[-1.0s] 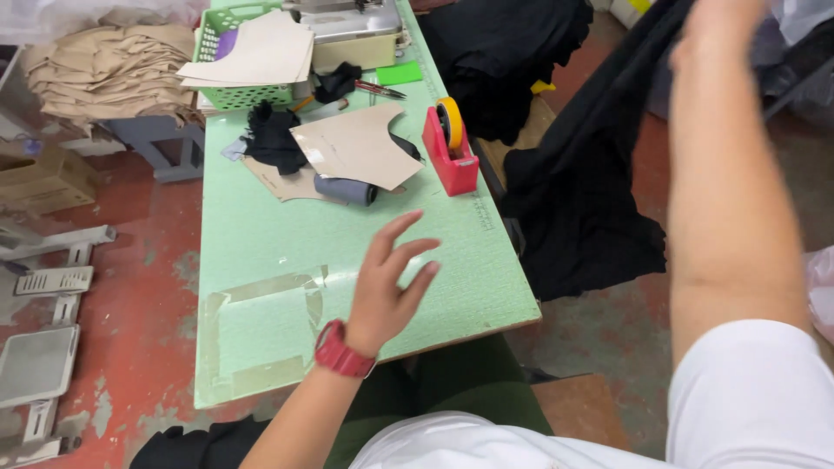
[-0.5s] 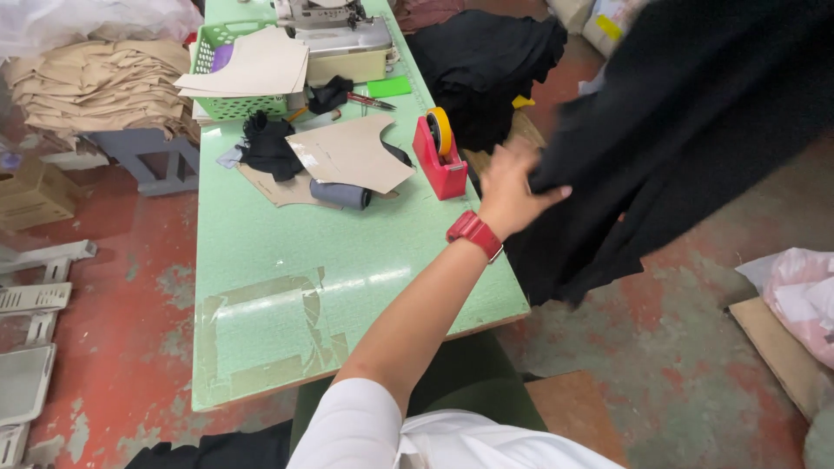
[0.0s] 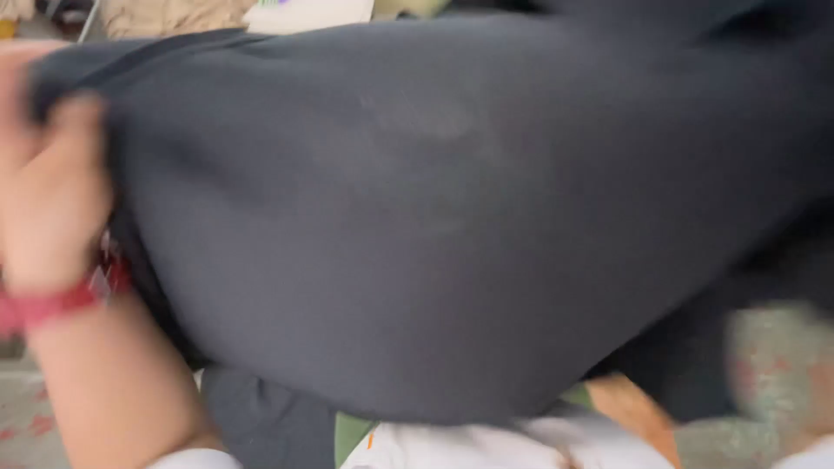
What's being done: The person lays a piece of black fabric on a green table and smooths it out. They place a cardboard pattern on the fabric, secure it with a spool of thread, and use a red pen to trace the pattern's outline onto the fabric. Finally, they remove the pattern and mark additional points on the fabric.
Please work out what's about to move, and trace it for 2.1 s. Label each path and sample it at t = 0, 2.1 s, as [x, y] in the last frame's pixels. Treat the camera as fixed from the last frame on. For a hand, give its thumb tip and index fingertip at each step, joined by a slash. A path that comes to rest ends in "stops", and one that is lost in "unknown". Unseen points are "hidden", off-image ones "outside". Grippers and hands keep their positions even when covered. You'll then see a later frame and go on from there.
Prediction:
black fabric piece: [443, 215] [399, 261]
left hand: [99, 154]/[103, 122] [107, 320]/[112, 313]

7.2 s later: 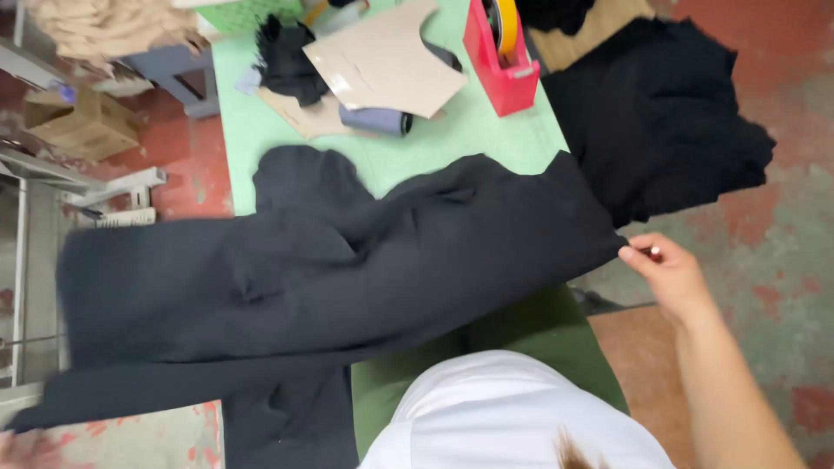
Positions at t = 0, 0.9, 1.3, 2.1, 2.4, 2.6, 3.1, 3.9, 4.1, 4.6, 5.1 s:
black fabric piece: [345, 274] [391, 263] [400, 267] [415, 259] [402, 265] [392, 268] [389, 268] [404, 268] [410, 268] [415, 273] [420, 271]
red pen with white end: [653, 253] [545, 180] [609, 186] [659, 175] [507, 167] [494, 167] [498, 150] [504, 172] [517, 168] [522, 174] [541, 170]
right hand: [628, 250]/[633, 243] [538, 214]/[535, 192] [592, 206]/[591, 194] [629, 181]/[636, 174] [500, 177]/[501, 169] [486, 180]/[489, 173] [483, 174]/[487, 149] [481, 166]/[489, 162] [481, 177]/[503, 167] [487, 186]/[497, 174] [499, 171]/[516, 148]

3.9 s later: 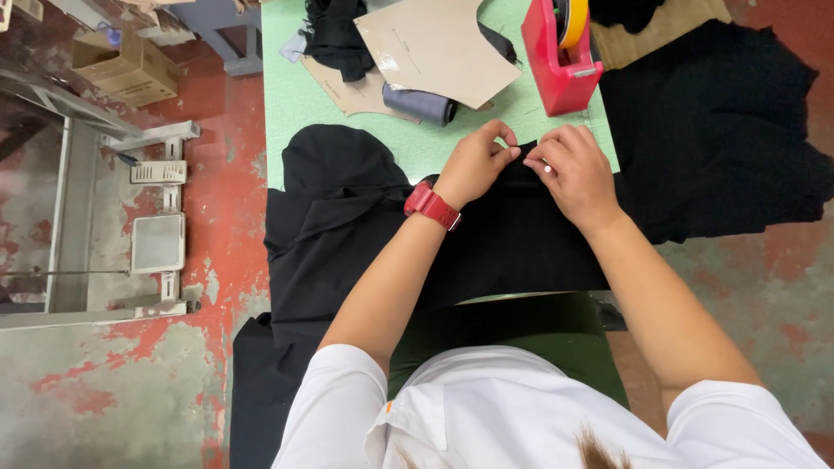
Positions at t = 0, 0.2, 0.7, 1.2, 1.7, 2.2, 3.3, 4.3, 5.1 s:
black fabric piece: [430, 254] [436, 255] [442, 260] [449, 260] [450, 261] [445, 264] [418, 259] [427, 260] [481, 261]
red pen with white end: [549, 169] [564, 166] [568, 174] [592, 173] [594, 178] [578, 177] [593, 183] [574, 182] [734, 270]
left hand: [516, 154]/[513, 145] [513, 152]/[516, 137] [514, 159]/[530, 130] [519, 166]/[542, 131] [532, 190]/[545, 136] [515, 193]/[515, 145] [456, 197]/[443, 194] [495, 203]/[484, 173] [536, 208]/[534, 205]
right hand: [525, 160]/[534, 157] [524, 171]/[549, 164] [529, 182]/[541, 170] [546, 168]/[569, 146] [544, 170]/[568, 152] [535, 190]/[542, 177] [548, 184]/[548, 167] [536, 183]/[540, 168] [675, 289]/[684, 277]

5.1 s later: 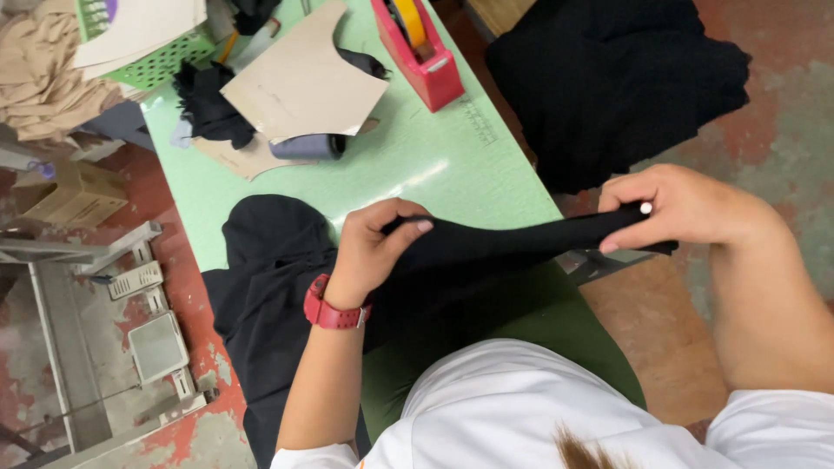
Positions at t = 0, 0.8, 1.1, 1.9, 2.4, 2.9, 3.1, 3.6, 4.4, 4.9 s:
black fabric piece: [404, 287] [411, 286] [407, 283] [406, 288] [397, 295] [398, 297] [395, 297] [394, 299] stops
red pen with white end: [645, 208] [610, 200] [579, 173] [552, 163] [544, 164] [550, 156] [546, 154] [535, 149] [560, 155] [572, 153]
left hand: [429, 223]/[427, 219] [413, 233]/[408, 237] [412, 231]/[408, 233] [406, 247]/[401, 249] [403, 242]/[398, 245] [403, 243]/[400, 244] [403, 243]/[400, 244] [403, 243]/[399, 243] [395, 242]/[394, 238] [394, 242]/[392, 239]
right hand: [600, 244]/[605, 230] [570, 216]/[575, 201] [540, 188]/[553, 178] [523, 170]/[529, 157] [520, 177]/[527, 166] [525, 162]/[529, 152] [523, 160]/[526, 152] [513, 157]/[517, 145] [531, 164]/[518, 159] [523, 176]/[528, 125]

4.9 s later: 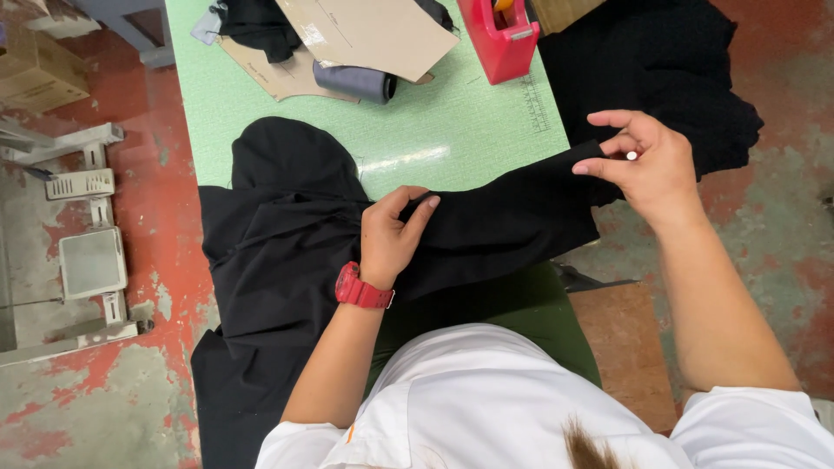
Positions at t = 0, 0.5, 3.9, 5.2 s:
black fabric piece: [410, 263] [410, 264] [444, 355] [398, 207]
red pen with white end: [631, 156] [637, 163] hidden [589, 97]
left hand: [433, 200]/[429, 197] [433, 201]/[429, 197] [219, 373]/[230, 381] [337, 249]/[309, 207]
right hand: [574, 167]/[594, 118] [583, 169]/[599, 117] [756, 275]/[746, 295] [554, 109]/[559, 97]

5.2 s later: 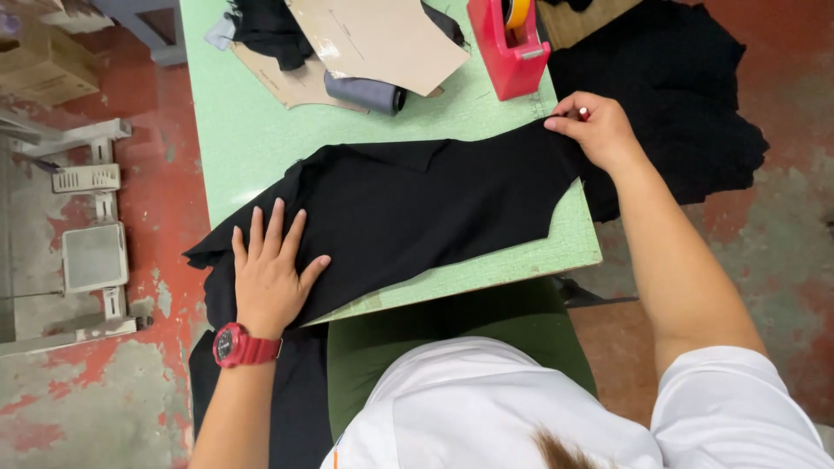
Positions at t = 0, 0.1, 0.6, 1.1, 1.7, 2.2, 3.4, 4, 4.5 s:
black fabric piece: [391, 215] [392, 211] [385, 207] [388, 207] [381, 215] [384, 209] [375, 200] stops
red pen with white end: [584, 113] [587, 116] [603, 180] [633, 163] [560, 154] [555, 153] hidden [572, 159] [567, 153]
left hand: [327, 255]/[302, 212] [327, 250]/[303, 206] [316, 246]/[296, 202] [311, 236]/[288, 193] [366, 225]/[359, 189] [387, 150]/[381, 122] [347, 238]/[331, 191] [465, 286]/[455, 212] [481, 223]/[476, 187]
right hand: [549, 124]/[554, 112] [553, 123]/[558, 110] [573, 180]/[572, 167] [609, 151]/[607, 142] [537, 148]/[550, 130] [538, 142]/[546, 130] [529, 260]/[526, 240] [542, 158]/[552, 127] [547, 150]/[553, 122]

